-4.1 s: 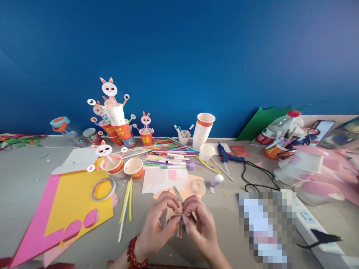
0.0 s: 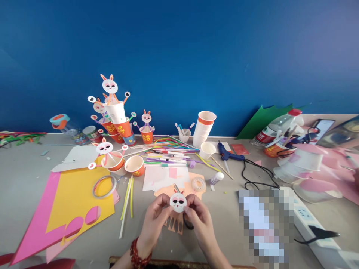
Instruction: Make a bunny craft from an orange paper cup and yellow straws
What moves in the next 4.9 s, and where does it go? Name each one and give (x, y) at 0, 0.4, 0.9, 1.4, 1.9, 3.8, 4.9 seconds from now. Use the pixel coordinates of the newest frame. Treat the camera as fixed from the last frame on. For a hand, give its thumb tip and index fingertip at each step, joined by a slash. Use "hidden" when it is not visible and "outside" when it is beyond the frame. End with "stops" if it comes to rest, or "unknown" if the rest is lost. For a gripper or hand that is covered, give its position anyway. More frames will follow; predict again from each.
white paper bunny face: (178, 202) (178, 203) (178, 203) (179, 203) (181, 201) (162, 198) (168, 202)
left hand: (173, 204)/(170, 209) (173, 205)/(171, 209) (173, 206)/(171, 209) (174, 206)/(171, 211) (162, 197)/(162, 205) (153, 202)/(153, 203) (159, 204)/(159, 210)

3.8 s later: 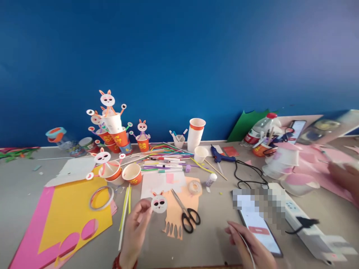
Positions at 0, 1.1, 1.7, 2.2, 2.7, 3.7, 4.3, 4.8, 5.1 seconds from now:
white paper bunny face: (159, 203) (165, 207) (163, 207) (162, 216) (166, 200) (173, 198) stops
white charging cable: hidden hidden hidden (176, 266) (174, 250) (169, 236) stops
left hand: (151, 208)/(151, 209) (157, 209)/(157, 215) (155, 210)/(156, 215) (153, 217)/(153, 221) (157, 201)/(157, 206) (160, 195)/(161, 196) (161, 196)/(161, 191) (163, 198)/(163, 203) (162, 197)/(162, 203)

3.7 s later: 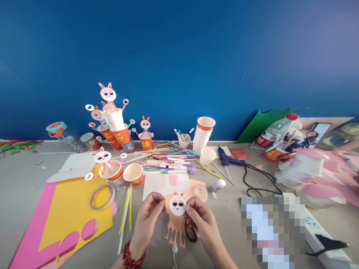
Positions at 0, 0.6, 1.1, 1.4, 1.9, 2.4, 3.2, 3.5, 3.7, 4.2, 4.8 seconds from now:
white paper bunny face: (178, 205) (175, 204) (176, 207) (175, 206) (176, 204) (177, 204) (180, 203) (180, 203) (183, 201) (194, 201) (200, 202)
orange paper cup: (134, 174) (134, 174) (134, 174) (134, 174) (134, 174) (134, 174) (134, 174) (134, 177) (145, 183) (151, 188) (151, 188)
left hand: (163, 200)/(164, 201) (164, 201)/(165, 196) (166, 204)/(167, 210) (166, 203)/(165, 210) (166, 204)/(166, 210) (167, 206)/(169, 210) (134, 181)/(136, 177) (134, 186)/(139, 183) (142, 193)/(148, 190) (148, 199)/(152, 192) (134, 197)/(138, 193)
right hand: (185, 203)/(187, 212) (185, 203)/(186, 212) (185, 205)/(186, 214) (184, 207)/(186, 214) (184, 207)/(186, 213) (185, 206)/(188, 213) (189, 205)/(190, 213) (190, 204)/(191, 212) (193, 203)/(194, 210) (202, 204)/(203, 212) (208, 202)/(209, 212)

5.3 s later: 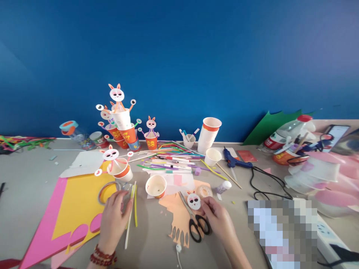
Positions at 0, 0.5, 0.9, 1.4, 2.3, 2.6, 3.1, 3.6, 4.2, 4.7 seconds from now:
orange paper cup: (156, 187) (156, 187) (156, 187) (156, 187) (163, 196) (170, 204) (174, 207) stops
bunch of yellow and white straws: (132, 208) (133, 209) (133, 195) (167, 211) (217, 203) (214, 213) (197, 214) (194, 213) (190, 206) (194, 208)
left hand: (133, 199)/(130, 192) (133, 198)/(130, 191) (133, 199)/(131, 190) (156, 216)/(155, 203) (163, 205)/(159, 182) (168, 213)/(168, 187) (170, 217)/(172, 190) (170, 219)/(174, 192) (175, 222)/(175, 192) (177, 228)/(174, 194)
right hand: (202, 201)/(204, 210) (203, 204)/(203, 209) (202, 207)/(203, 214) (176, 224)/(175, 212) (223, 203)/(222, 200) (214, 211)/(212, 209) (200, 214)/(190, 211) (196, 213)/(188, 213) (191, 205)/(186, 204) (193, 205)/(192, 205)

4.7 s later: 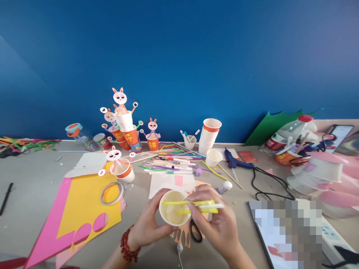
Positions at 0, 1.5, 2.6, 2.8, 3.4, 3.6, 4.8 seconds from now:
orange paper cup: (174, 208) (175, 209) (176, 211) (175, 209) (175, 205) (174, 202) (174, 197)
bunch of yellow and white straws: (194, 206) (187, 194) (186, 193) (183, 192) (200, 208) (197, 201) (197, 194)
left hand: (178, 226)/(174, 193) (180, 227)/(178, 194) (182, 229)/(178, 196) (180, 226)/(175, 194) (174, 211)/(172, 189) (175, 210)/(171, 188) (177, 207)/(173, 184)
right hand: (193, 203)/(191, 203) (192, 201)/(188, 201) (191, 201)/(188, 204) (190, 201)/(188, 202) (183, 201)/(187, 204) (183, 198)/(187, 202) (185, 194)/(189, 199)

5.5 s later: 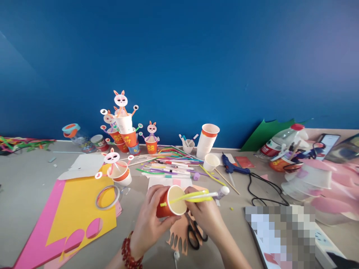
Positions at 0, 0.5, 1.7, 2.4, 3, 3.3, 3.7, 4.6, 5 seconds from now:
orange paper cup: (173, 202) (172, 201) (174, 206) (174, 211) (174, 212) (175, 213) stops
bunch of yellow and white straws: (194, 197) (186, 191) (191, 195) (185, 209) (184, 207) (186, 207) (186, 215) (189, 217) (189, 221)
left hand: (176, 212)/(172, 187) (177, 213)/(169, 188) (178, 217)/(171, 192) (178, 225)/(172, 196) (177, 224)/(172, 196) (179, 225)/(174, 197) (180, 226)/(175, 197) (181, 230)/(174, 199) (180, 229)/(173, 198)
right hand: (188, 195)/(186, 203) (184, 196)/(187, 203) (190, 205)/(189, 208) (183, 209)/(179, 209) (181, 208)/(177, 207) (177, 209)/(173, 206) (177, 211)/(175, 212) (186, 213)/(179, 213) (187, 216)/(178, 216)

